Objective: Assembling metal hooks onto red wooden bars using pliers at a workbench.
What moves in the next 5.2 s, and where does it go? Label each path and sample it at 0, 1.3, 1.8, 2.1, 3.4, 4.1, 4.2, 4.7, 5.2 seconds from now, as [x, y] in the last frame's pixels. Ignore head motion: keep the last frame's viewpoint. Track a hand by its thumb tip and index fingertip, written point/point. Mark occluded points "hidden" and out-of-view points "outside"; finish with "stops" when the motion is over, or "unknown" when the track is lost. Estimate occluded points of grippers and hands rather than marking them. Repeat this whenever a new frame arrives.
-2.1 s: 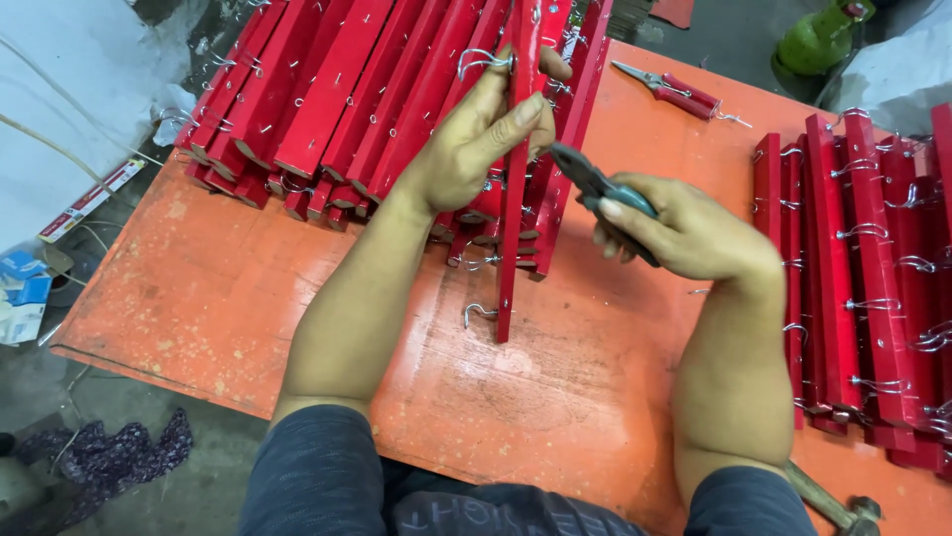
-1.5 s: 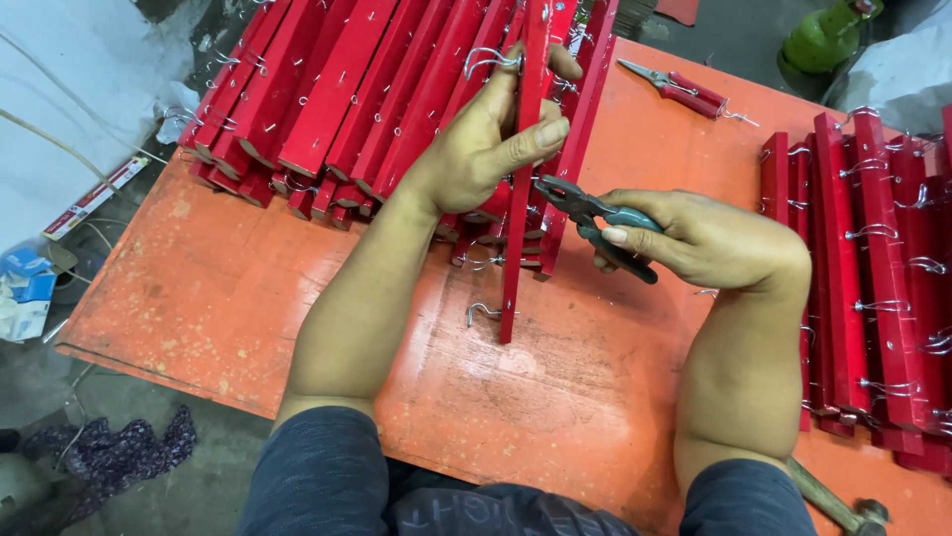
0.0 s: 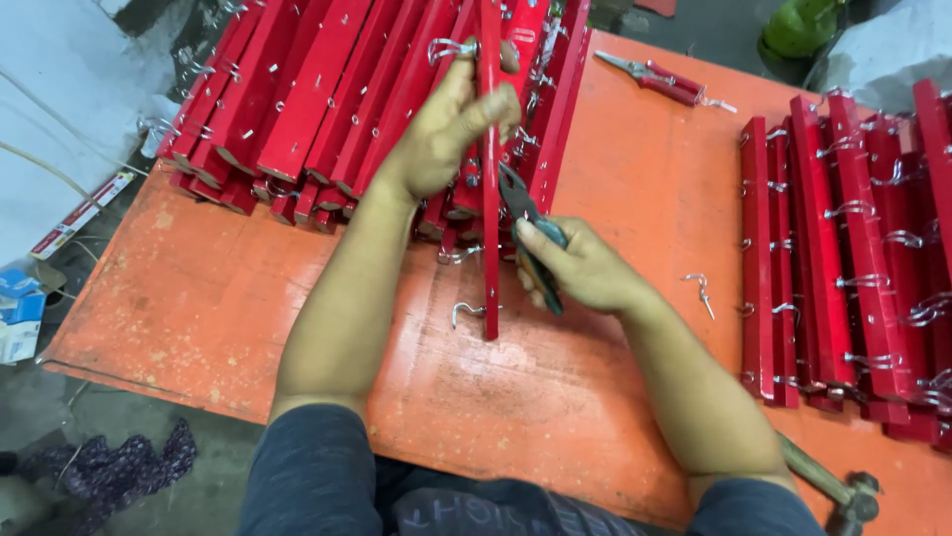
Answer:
teal-handled pliers: [530, 226] [612, 92] [648, 77] [648, 162] [575, 127] [567, 129] [569, 129] [581, 148] [606, 195]
red wooden bar with hooks: [491, 156] [545, 98] [563, 114] [568, 126] [536, 161] [515, 169] [516, 169] [503, 168] [515, 176]
left hand: [503, 96]/[518, 71] [460, 82]/[420, 89] [510, 162]/[496, 83] [557, 202]/[496, 148] [492, 115]/[514, 59] [533, 144]/[547, 97] [535, 148]/[546, 101] [540, 142]/[538, 88] [546, 161]/[545, 108]
right hand: [521, 227]/[535, 272] [625, 113]/[575, 85] [676, 101]/[624, 112] [671, 95]/[644, 112] [540, 144]/[546, 169] [512, 176]/[521, 120] [514, 178]/[527, 120] [563, 192]/[579, 178] [621, 210]/[598, 220]

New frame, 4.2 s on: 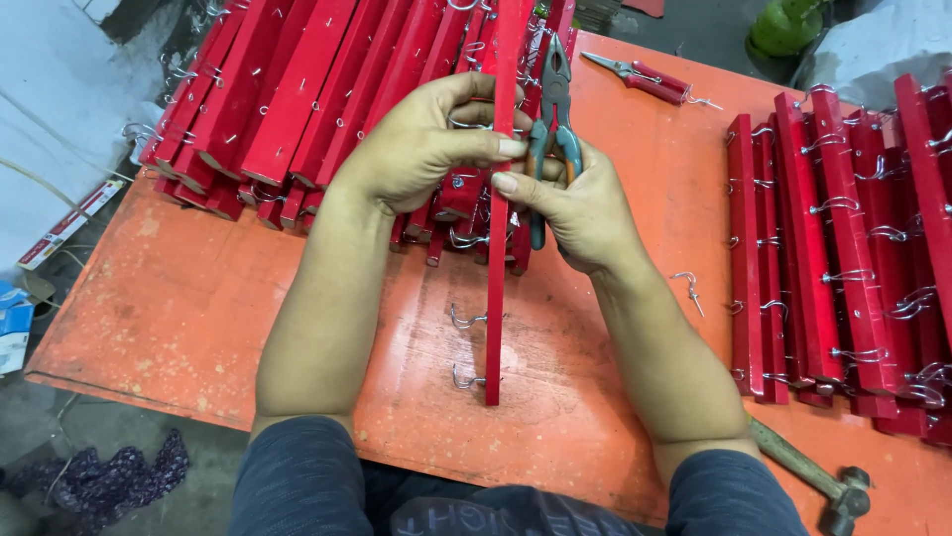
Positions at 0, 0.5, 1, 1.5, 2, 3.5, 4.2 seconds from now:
teal-handled pliers: [553, 131] [566, 149] [591, 196] [591, 184] [584, 157] [521, 131] [487, 160]
red wooden bar with hooks: [501, 171] [488, 171] [500, 179] [498, 181] [481, 168] [479, 143] [458, 166]
left hand: [519, 151]/[529, 103] [523, 144]/[522, 90] [531, 163]/[529, 110] [528, 167]/[530, 112] [509, 140]/[505, 92] [503, 97]/[481, 35] outside
right hand: [500, 181]/[512, 123] [549, 194]/[565, 180] [606, 211]/[584, 221] [607, 194]/[587, 212] [572, 137]/[607, 190] [470, 203]/[488, 144] [453, 238]/[454, 184]

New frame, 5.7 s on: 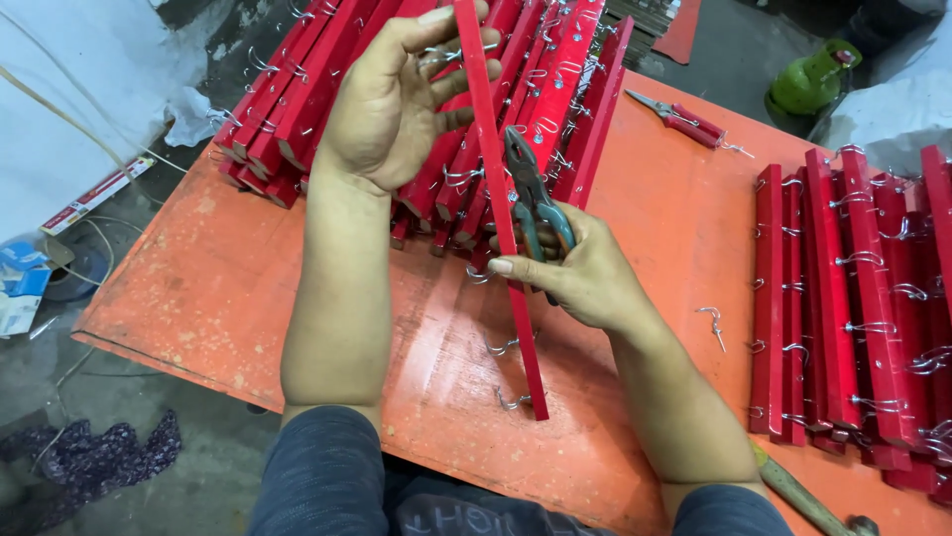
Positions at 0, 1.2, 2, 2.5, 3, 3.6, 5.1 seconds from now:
teal-handled pliers: [533, 201] [585, 102] [582, 102] [536, 155] [544, 212] [643, 169] [681, 150]
red wooden bar with hooks: [498, 194] [505, 213] [502, 208] [501, 214] [488, 180] [549, 153] [639, 197]
left hand: [434, 23]/[483, 11] [503, 92]/[495, 40] [498, 87]/[488, 37] [508, 89]/[500, 45] [442, 28]/outside [525, 148]/[521, 67] [625, 249]/[616, 223]
right hand: [493, 264]/[536, 251] [602, 108]/[581, 104] [554, 57]/[626, 148] [548, 126]/[544, 209] [519, 290]/[547, 260] [622, 242]/[638, 206] [659, 169]/[666, 166]

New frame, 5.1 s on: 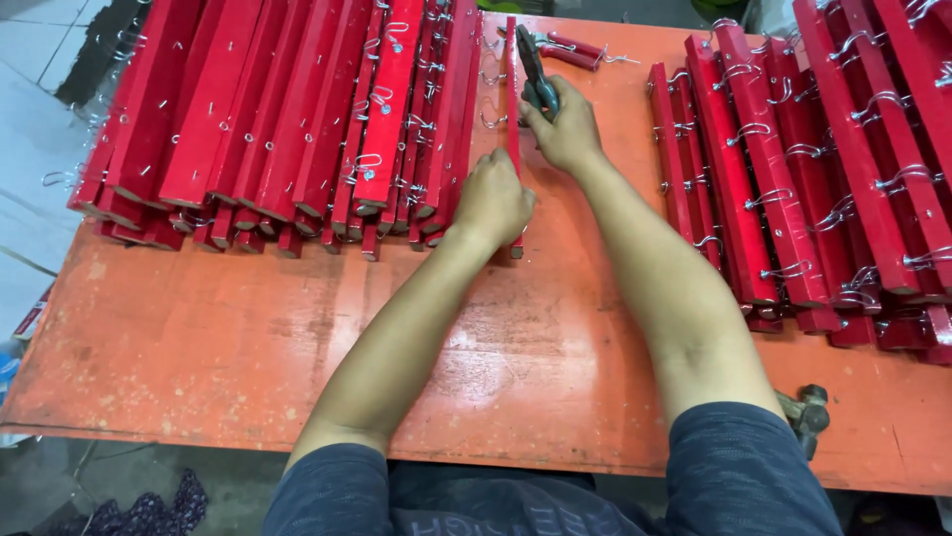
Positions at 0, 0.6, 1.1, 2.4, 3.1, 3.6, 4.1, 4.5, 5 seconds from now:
teal-handled pliers: [537, 77] [535, 87] [532, 78] [941, 213] outside outside outside outside outside
red wooden bar with hooks: [513, 137] [513, 130] [510, 106] [404, 93] stops
red wooden bar with hooks: hidden hidden hidden hidden outside outside outside outside [699, 77]
left hand: [520, 193]/[505, 169] [512, 199]/[510, 174] [508, 182]/[503, 154] [822, 168]/[852, 142] unknown
right hand: [523, 103]/[531, 98] [513, 108]/[531, 111] [510, 97]/[526, 99] [912, 247]/outside outside outside outside outside [943, 114]/outside

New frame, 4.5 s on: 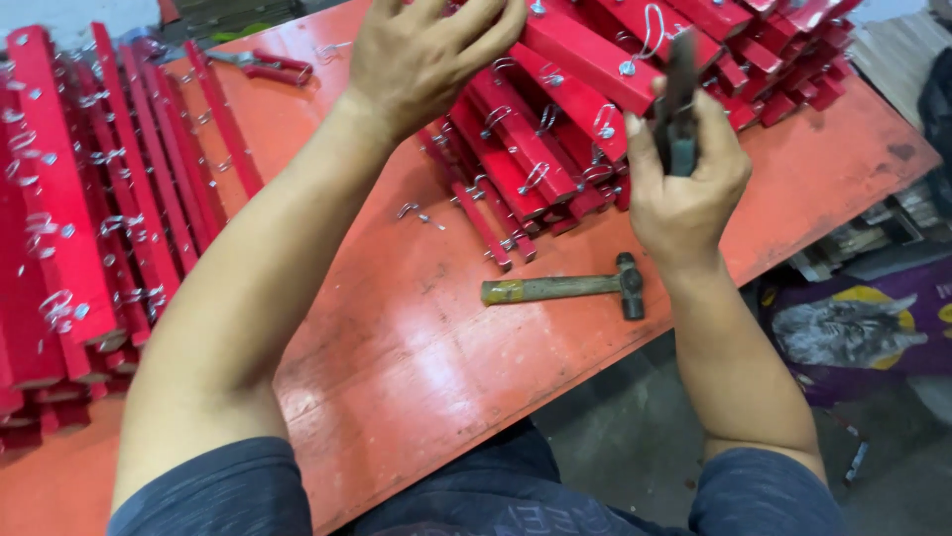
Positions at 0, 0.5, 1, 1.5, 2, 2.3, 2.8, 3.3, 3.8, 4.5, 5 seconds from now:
teal-handled pliers: [678, 112] [520, 37] [142, 135] outside outside outside outside outside [37, 259] [37, 295] [6, 279]
red wooden bar with hooks: [550, 37] [270, 75] [15, 273] [2, 351] [41, 329] [68, 348] [76, 368] [108, 388] [121, 387] [105, 406] [123, 421]
left hand: [456, 16]/[515, 5] [228, 115]/[246, 66] outside outside outside outside outside outside outside outside outside
right hand: [634, 115]/[657, 90] [468, 18]/outside [81, 77]/[118, 85] outside outside outside outside outside [56, 272]/[82, 280] [56, 300]/[87, 305] [10, 271]/[47, 284]

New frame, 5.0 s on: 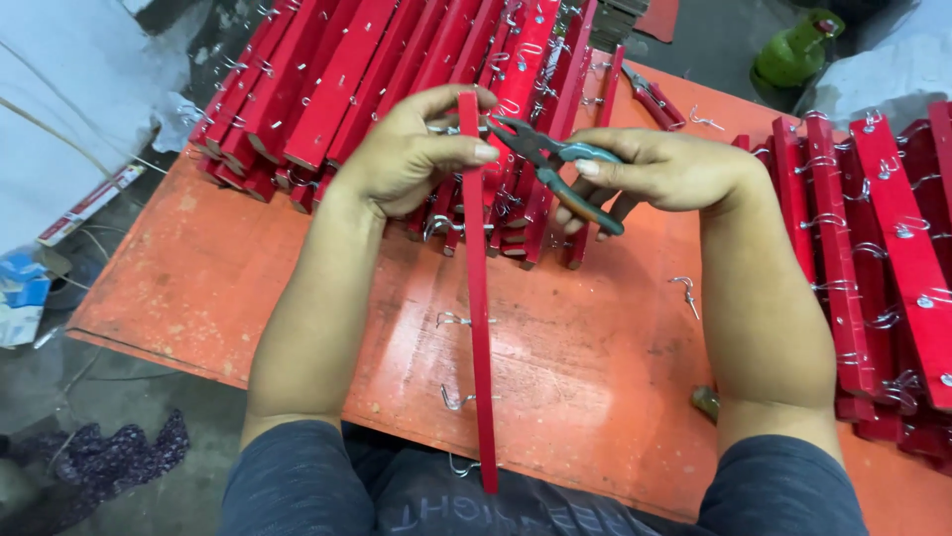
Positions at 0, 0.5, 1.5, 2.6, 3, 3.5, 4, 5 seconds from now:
teal-handled pliers: [555, 164] [561, 157] [540, 176] [509, 159] [561, 109] [582, 100] [590, 106] [606, 106]
red wooden bar with hooks: [478, 283] [478, 282] [469, 279] [470, 233] [523, 154] [540, 135] [541, 147] [539, 139]
left hand: [493, 154]/[494, 104] [499, 151]/[497, 110] [484, 146]/[476, 103] [479, 69]/[475, 44] [482, 64]/outside [506, 102]/[505, 109] [498, 110]/[520, 107] [520, 107]/[540, 85]
right hand: [582, 169]/[552, 178] [587, 155]/[562, 172] [542, 141]/[538, 186] [496, 202]/[495, 185] [521, 150]/[539, 125] [538, 146]/[550, 115] [536, 160]/[564, 115] [538, 159]/[577, 111]

